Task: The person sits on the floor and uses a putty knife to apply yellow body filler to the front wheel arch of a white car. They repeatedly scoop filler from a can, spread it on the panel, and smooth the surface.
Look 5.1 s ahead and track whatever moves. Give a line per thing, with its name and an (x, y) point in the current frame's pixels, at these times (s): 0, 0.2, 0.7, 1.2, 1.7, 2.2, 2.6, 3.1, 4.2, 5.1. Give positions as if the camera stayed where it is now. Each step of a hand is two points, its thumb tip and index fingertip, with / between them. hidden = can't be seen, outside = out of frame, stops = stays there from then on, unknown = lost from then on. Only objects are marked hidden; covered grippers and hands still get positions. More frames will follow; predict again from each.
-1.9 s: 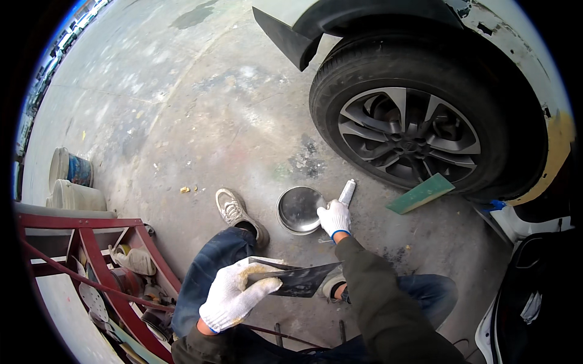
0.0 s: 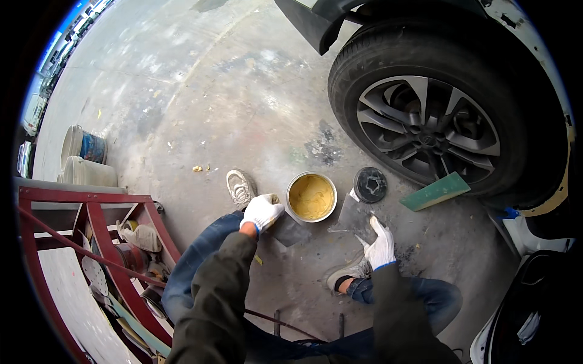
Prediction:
metal can of yellow filler: (312, 197) (316, 196) (324, 203) (324, 205) (325, 205) (325, 204) (325, 204) (328, 214) stops
flat steel putty scraper: (289, 230) (294, 221) (316, 241) (316, 256) (316, 254) (317, 254) (318, 251) (341, 262) outside (339, 290)
flat steel putty scraper: (359, 218) (365, 230) (362, 221) hidden hidden hidden (322, 200) (374, 221) outside (415, 270)
left hand: (282, 208)/(279, 210) (300, 186)/(282, 196) (312, 218)/(306, 226) (311, 222)/(300, 212) (311, 222)/(303, 210) (311, 223)/(303, 211) (313, 221)/(302, 212) (313, 235)/(314, 234) outside/(381, 362) (309, 265)/(317, 259)
right hand: (374, 219)/(370, 214) (379, 233)/(374, 228) (380, 224)/(376, 219) (333, 197)/(335, 197) (322, 196)/(327, 195) (314, 202)/(318, 198) (326, 199)/(325, 196) (388, 226)/(387, 209) outside (434, 281)/(431, 267)

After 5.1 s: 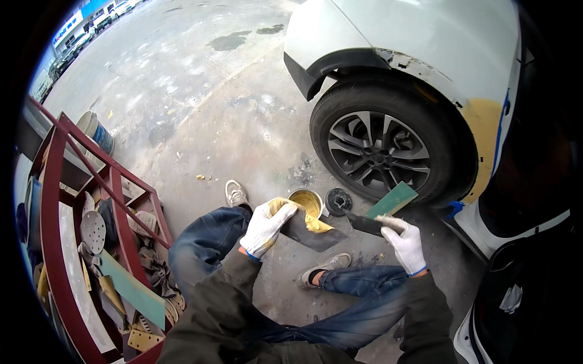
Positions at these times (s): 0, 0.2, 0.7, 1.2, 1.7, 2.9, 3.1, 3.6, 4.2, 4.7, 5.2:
flat steel putty scraper: (312, 233) (294, 238) (294, 239) (297, 238) (298, 239) (313, 245) (319, 260) (319, 250) (330, 247) (331, 266) (334, 264)
flat steel putty scraper: (366, 225) (349, 214) (313, 207) (312, 210) (307, 209) (347, 246) (357, 255) (388, 223) (373, 255) (375, 238) (364, 282)
left hand: (292, 209)/(297, 210) (283, 220)/(286, 223) (294, 227)/(291, 218) (296, 229)/(291, 215) (296, 229)/(291, 216) (306, 215)/(311, 216) (306, 224)/(311, 225) (290, 215)/(299, 218) (300, 212)/(305, 210) (313, 226)/(318, 227) (314, 219)/(318, 220)
right hand: (383, 232)/(378, 223) (359, 214)/(357, 204) (314, 204)/(317, 205) (312, 210)/(315, 211) (304, 211)/(310, 209) (378, 267)/(372, 265) (392, 274)/(381, 275) (398, 246)/(398, 233) (381, 263)/(379, 247) (384, 242)/(377, 242) (346, 261)/(329, 271)

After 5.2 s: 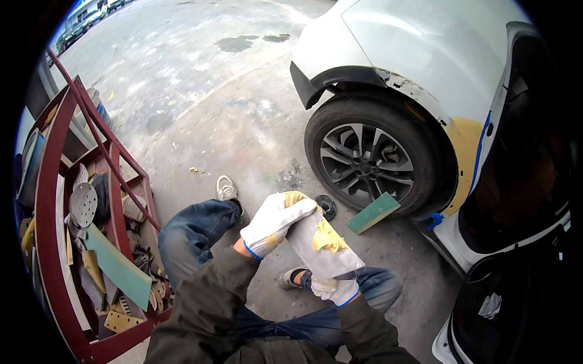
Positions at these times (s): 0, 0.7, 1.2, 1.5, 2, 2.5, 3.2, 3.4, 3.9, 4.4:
round metal can lid: (325, 207) (325, 207) (323, 215) (322, 211) (330, 192) (290, 202) (291, 201) (299, 192) stops
flat steel putty scraper: (323, 248) (260, 201) (258, 209) (248, 206) (253, 189) (251, 187) (249, 184) (267, 212) (327, 310) (367, 266)
flat steel putty scraper: (346, 276) (252, 176) (250, 180) (239, 177) (247, 160) (245, 157) (243, 152) (267, 176) (343, 265) (399, 293)
left hand: (309, 205)/(312, 207) (250, 173)/(252, 179) (239, 171)/(235, 183) (230, 169)/(224, 181) (234, 159)/(236, 167) unknown
right hand: (330, 256)/(314, 264) (282, 210)/(277, 203) (326, 219)/(324, 233) (326, 215)/(324, 224) (330, 198)/(329, 199) (281, 224)/(284, 221) (282, 212)/(285, 209) (295, 219)/(290, 218) (346, 278)/(341, 264) (416, 290)/(406, 275)

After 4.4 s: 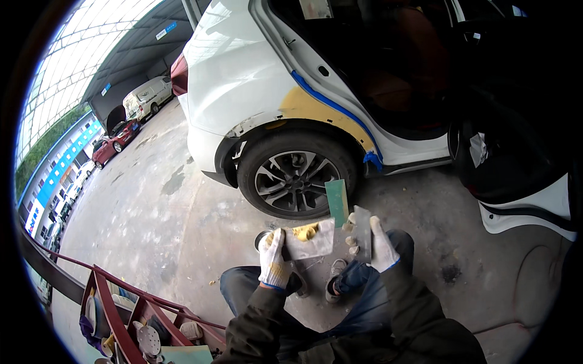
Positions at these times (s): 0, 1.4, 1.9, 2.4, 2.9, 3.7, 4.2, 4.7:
flat steel putty scraper: (309, 239) (344, 249) (339, 249) (311, 242) (303, 241) (276, 237) (264, 231) (289, 244)
flat steel putty scraper: (362, 234) (353, 227) (342, 221) (325, 234) (327, 225) (257, 235) (244, 229) (265, 238)
white hardener tube: (300, 237) (300, 237) (300, 237) (300, 237) (300, 237) (304, 238) (310, 239) (319, 247)
left hand: (279, 231)/(286, 231) (334, 243)/(332, 238) (330, 250)/(328, 244) (296, 231)/(302, 229) (282, 229)/(288, 232) (259, 237)/(264, 240) (246, 233)/(251, 234) (270, 243)/(275, 241)
right hand: (371, 219)/(354, 218) (361, 229)/(357, 230) (353, 220)/(349, 220) (332, 238)/(327, 231) (329, 217)/(326, 221) (306, 239)/(315, 236) (307, 245)/(311, 240) (327, 237)/(317, 247)

